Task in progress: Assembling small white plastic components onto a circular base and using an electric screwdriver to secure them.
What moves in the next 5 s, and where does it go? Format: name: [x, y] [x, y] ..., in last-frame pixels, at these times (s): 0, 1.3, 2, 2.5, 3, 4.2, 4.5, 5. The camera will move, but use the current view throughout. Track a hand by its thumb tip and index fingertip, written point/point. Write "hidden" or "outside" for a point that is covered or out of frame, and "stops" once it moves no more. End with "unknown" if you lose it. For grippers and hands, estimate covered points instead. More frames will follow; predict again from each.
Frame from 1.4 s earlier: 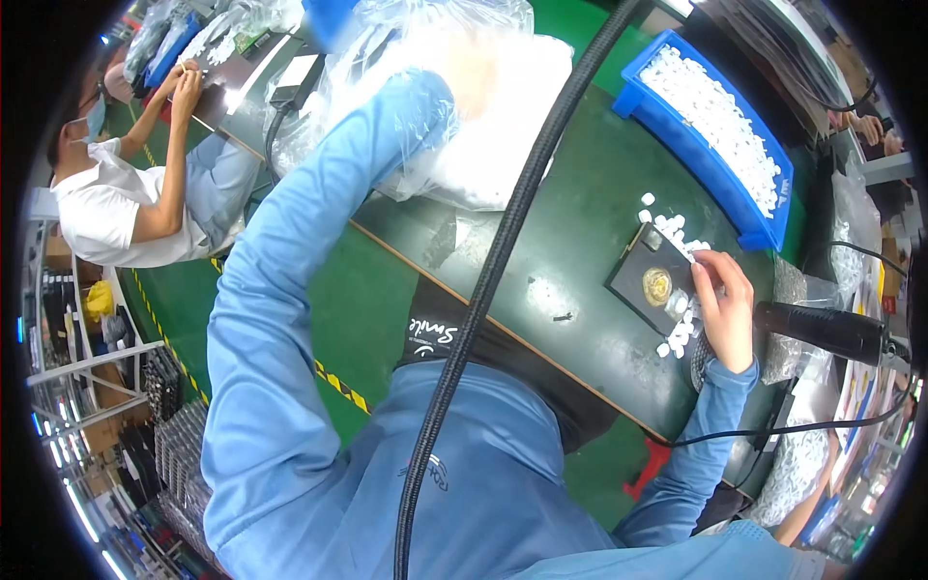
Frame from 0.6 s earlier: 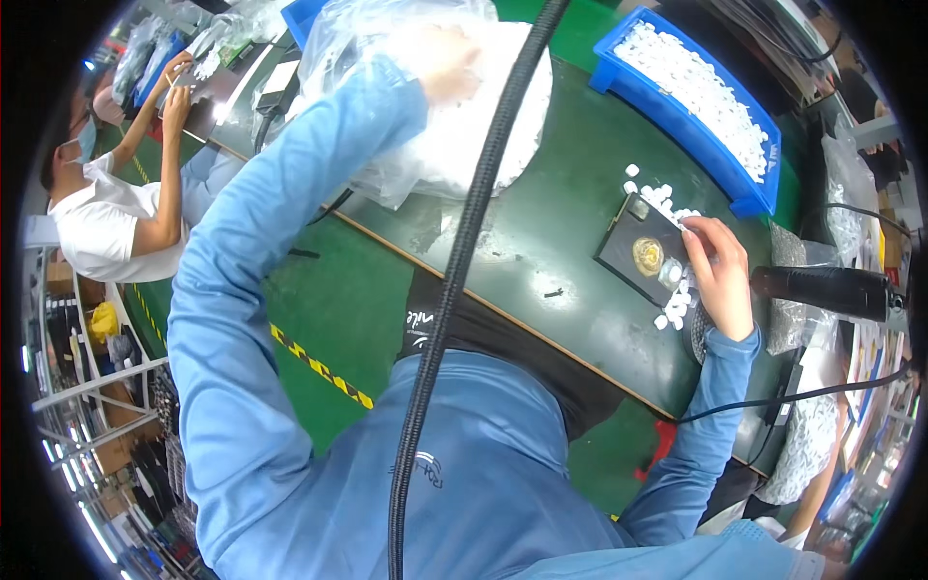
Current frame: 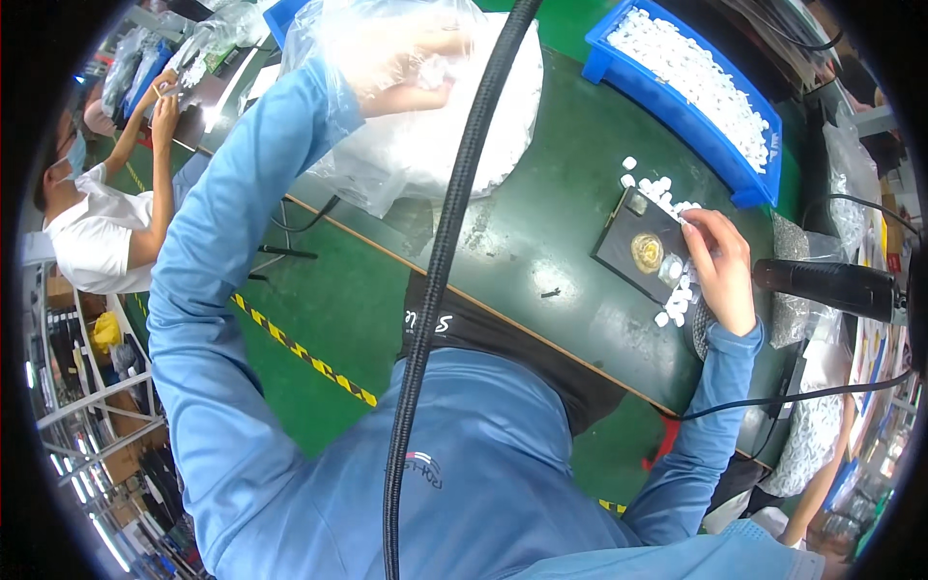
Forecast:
clear plastic bag of white parts: [428, 113] [474, 88] [437, 90] stops
handful of white plastic frames: [432, 70] outside outside hidden hidden hidden [627, 160] [627, 160]
left hand: [424, 84]/[452, 56] [584, 42]/[600, 14] [336, 1]/outside unknown
right hand: [690, 229]/[688, 218] [695, 225]/[693, 215] [685, 225]/[686, 213] [686, 227]/[689, 217] [681, 229]/[683, 218] [683, 227]/[687, 207] [701, 220]/[694, 195] [779, 302]/[747, 278]

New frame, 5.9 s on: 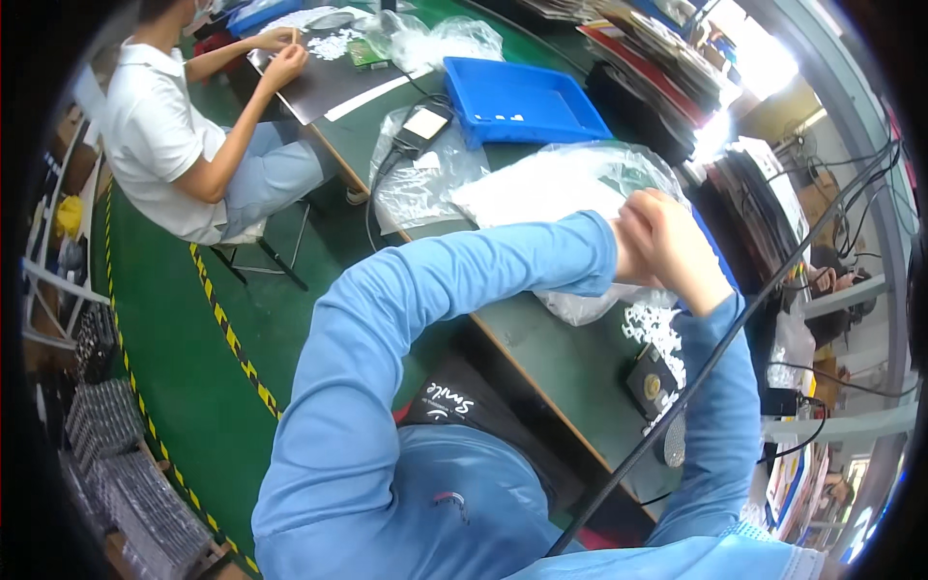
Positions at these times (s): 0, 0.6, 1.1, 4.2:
clear plastic bag of white parts: [580, 210] [569, 225] [562, 233] [565, 198]
left hand: [665, 268]/[674, 255] [583, 190]/[593, 176] [563, 241]/[578, 216] [565, 187]/[584, 161]
right hand: [628, 217]/[634, 215] [624, 195]/[630, 165] [608, 226]/[607, 195] [659, 405]/[678, 378]

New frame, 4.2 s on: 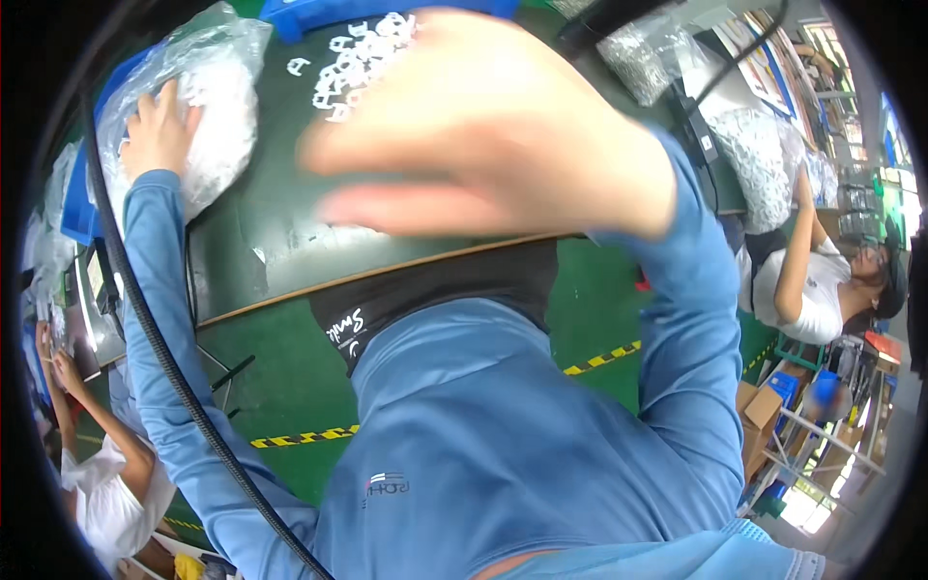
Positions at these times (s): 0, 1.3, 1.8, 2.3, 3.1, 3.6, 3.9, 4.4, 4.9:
clear plastic bag of white parts: [188, 119] [173, 129] [173, 129] [173, 129] [190, 129] [189, 130] [183, 127] [177, 134] [177, 134]
handful of white plastic frames: [355, 65] [355, 65] [384, 43] [350, 58] [350, 58] [350, 58] [350, 58] [350, 58] hidden
handful of white plastic frames: hidden hidden hidden hidden hidden hidden [148, 100] outside [382, 28]
right hand: [368, 202]/[342, 137] [663, 4]/[643, 11] [613, 8]/[599, 17] [586, 23]/[581, 27] [596, 40]/[594, 22] [600, 35]/[596, 20] [598, 35]/[594, 21] [600, 36]/[596, 23] [603, 47]/[600, 28]

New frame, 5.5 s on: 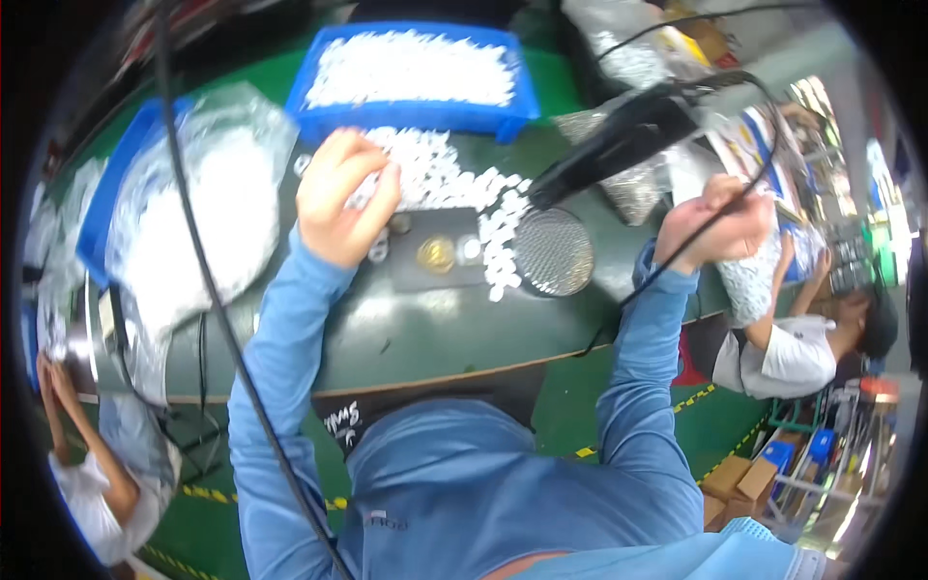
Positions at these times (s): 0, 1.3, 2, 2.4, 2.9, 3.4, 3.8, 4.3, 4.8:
left hand: [391, 173]/[385, 168] [546, 512]/[578, 466] [466, 495]/[475, 460] [455, 475]/[453, 451] [469, 490]/[461, 478] unknown
right hand: [760, 196]/[728, 193] [617, 436]/[641, 410] [623, 394]/[639, 363] [791, 236]/[772, 148] [656, 115]/[635, 106] [543, 145]/[547, 132] [544, 150]/[548, 126] [602, 122]/[649, 86] [583, 137]/[602, 113]

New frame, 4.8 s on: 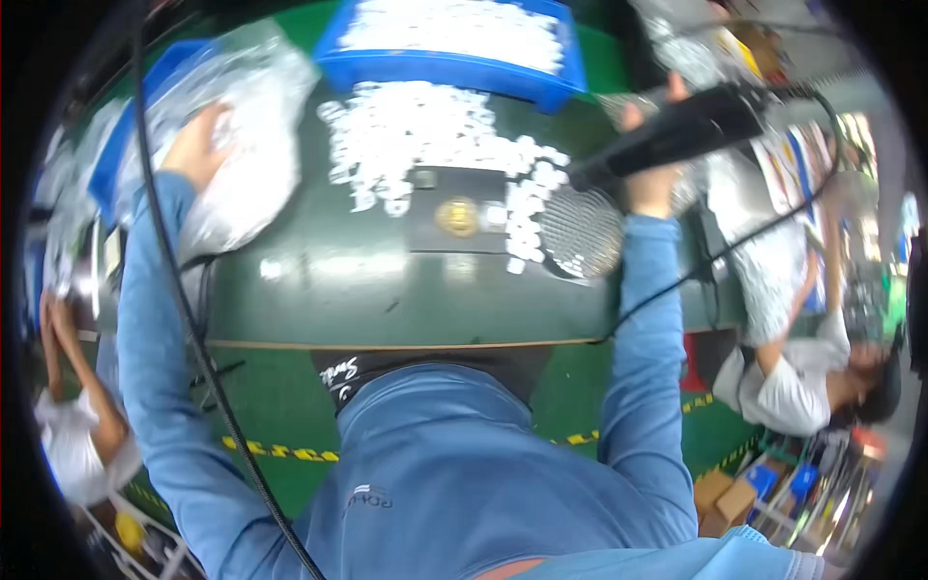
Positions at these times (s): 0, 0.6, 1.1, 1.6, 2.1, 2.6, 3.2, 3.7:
clear plastic bag of white parts: [232, 145] [212, 177] stops
left hand: [208, 148]/[213, 115] [146, 132]/[147, 115] [369, 13]/outside [426, 133]/[404, 96] [402, 122]/[399, 103] [392, 123]/[403, 112] [421, 161]/[423, 126] [451, 162]/[453, 147]
right hand: [625, 114]/[648, 93] [613, 104]/[640, 78] [617, 107]/[651, 74] [596, 96]/[606, 70] [729, 119]/[640, 43] [750, 148]/[727, 111] [533, 272]/[499, 243] [472, 175]/[477, 124]

